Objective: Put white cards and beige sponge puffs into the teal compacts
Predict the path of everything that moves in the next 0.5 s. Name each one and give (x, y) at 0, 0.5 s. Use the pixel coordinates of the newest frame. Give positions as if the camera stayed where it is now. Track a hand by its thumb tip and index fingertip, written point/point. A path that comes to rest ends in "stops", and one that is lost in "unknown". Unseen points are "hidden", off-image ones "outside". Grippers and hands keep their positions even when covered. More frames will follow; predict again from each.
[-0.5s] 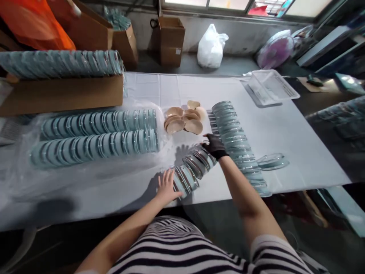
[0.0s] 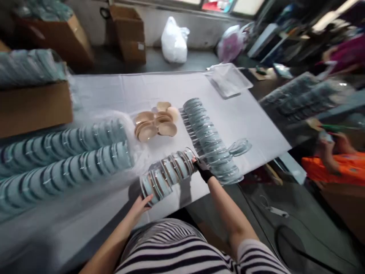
stack of teal compacts with beige puffs: (169, 175) (285, 113)
left hand: (153, 194)/(152, 190) (228, 127)/(227, 126)
right hand: (192, 156)/(189, 157) (338, 134)/(358, 106)

